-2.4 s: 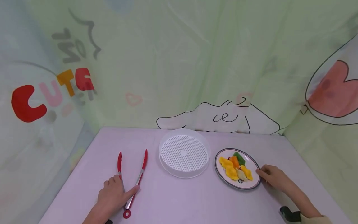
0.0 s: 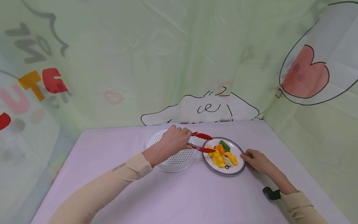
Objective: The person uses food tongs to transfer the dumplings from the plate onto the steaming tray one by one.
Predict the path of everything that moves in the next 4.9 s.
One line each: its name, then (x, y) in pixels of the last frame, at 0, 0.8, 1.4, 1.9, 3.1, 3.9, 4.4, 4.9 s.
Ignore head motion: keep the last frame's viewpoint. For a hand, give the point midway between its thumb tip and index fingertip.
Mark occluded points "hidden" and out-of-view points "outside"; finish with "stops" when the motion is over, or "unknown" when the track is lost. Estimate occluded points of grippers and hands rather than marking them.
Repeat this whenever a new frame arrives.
red-tipped metal tongs: (192, 141) (194, 145) (187, 136) (161, 132) (155, 137) (193, 148) (199, 158) (199, 160)
yellow dumpling: (213, 152) (213, 151) (210, 138) (184, 130) (173, 141) stops
left hand: (197, 142) (199, 147) (191, 138) (165, 135) (159, 140) (196, 150) (203, 162) (203, 164)

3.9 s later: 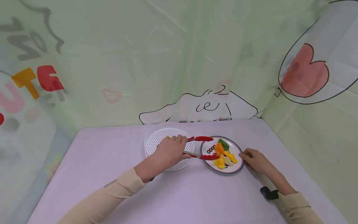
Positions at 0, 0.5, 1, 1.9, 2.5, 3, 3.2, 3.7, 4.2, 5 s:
red-tipped metal tongs: (191, 147) (198, 157) (198, 159) (197, 155) (193, 153) (194, 153) (195, 153) (194, 153) (188, 147) (162, 144)
yellow dumpling: (219, 162) (219, 162) (220, 160) (221, 162) (214, 153) (213, 154) (213, 154) (215, 152) (212, 146) (185, 141)
left hand: (195, 149) (202, 161) (201, 163) (199, 158) (197, 156) (198, 156) (198, 156) (198, 155) (192, 151) (167, 146)

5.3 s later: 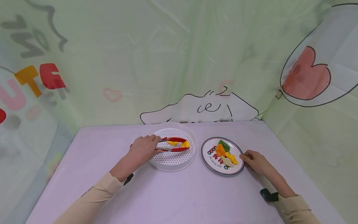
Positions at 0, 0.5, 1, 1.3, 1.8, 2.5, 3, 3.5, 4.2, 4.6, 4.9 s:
red-tipped metal tongs: (163, 145) (164, 145) (179, 145) (195, 151) (203, 158) (205, 161) (205, 162) (204, 160) (186, 144) (170, 138) (166, 137)
white dumpling: (228, 162) (228, 162) (228, 162) (228, 162) (228, 162) (228, 162) (228, 163) (227, 159) (210, 140) (193, 132) (186, 132)
left hand: (168, 147) (169, 147) (185, 147) (201, 153) (208, 160) (209, 164) (210, 164) (207, 162) (190, 149) (176, 143) (171, 141)

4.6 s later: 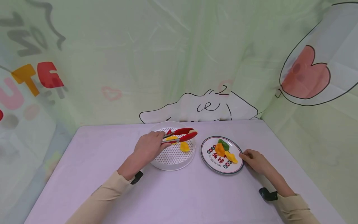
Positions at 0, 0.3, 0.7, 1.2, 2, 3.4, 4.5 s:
red-tipped metal tongs: (170, 137) (165, 137) (165, 138) (165, 138) (181, 143) (201, 149) (199, 148)
white dumpling: (192, 131) (185, 132) (184, 135) stops
left hand: (176, 142) (171, 140) (171, 142) (171, 141) (189, 146) (207, 152) (203, 152)

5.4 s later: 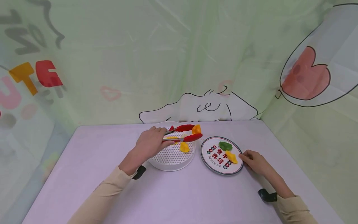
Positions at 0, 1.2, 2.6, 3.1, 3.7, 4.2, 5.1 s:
red-tipped metal tongs: (173, 135) (149, 133) (195, 137) (201, 138) (206, 141) (204, 141) (190, 137)
orange dumpling: (196, 129) (169, 130) stops
green dumpling: (225, 146) (225, 146) (225, 146) (225, 146) (225, 146) (226, 145) (215, 135)
left hand: (178, 139) (155, 139) (203, 138) (209, 139) (213, 142) (211, 142) (194, 139)

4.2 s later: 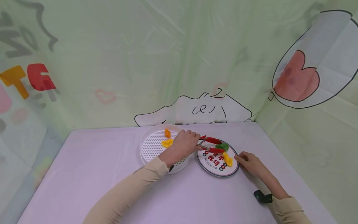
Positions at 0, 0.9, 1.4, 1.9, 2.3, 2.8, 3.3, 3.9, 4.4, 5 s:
red-tipped metal tongs: (200, 143) (186, 139) (162, 139) (147, 150) (146, 154) (145, 149) (166, 148) (197, 147) (204, 151) (206, 154)
green dumpling: (222, 147) (211, 137) (188, 133) (172, 149) (169, 154) stops
left hand: (207, 144) (190, 141) (168, 141) (153, 153) (153, 155) (153, 151) (175, 150) (204, 150) (210, 152) (211, 156)

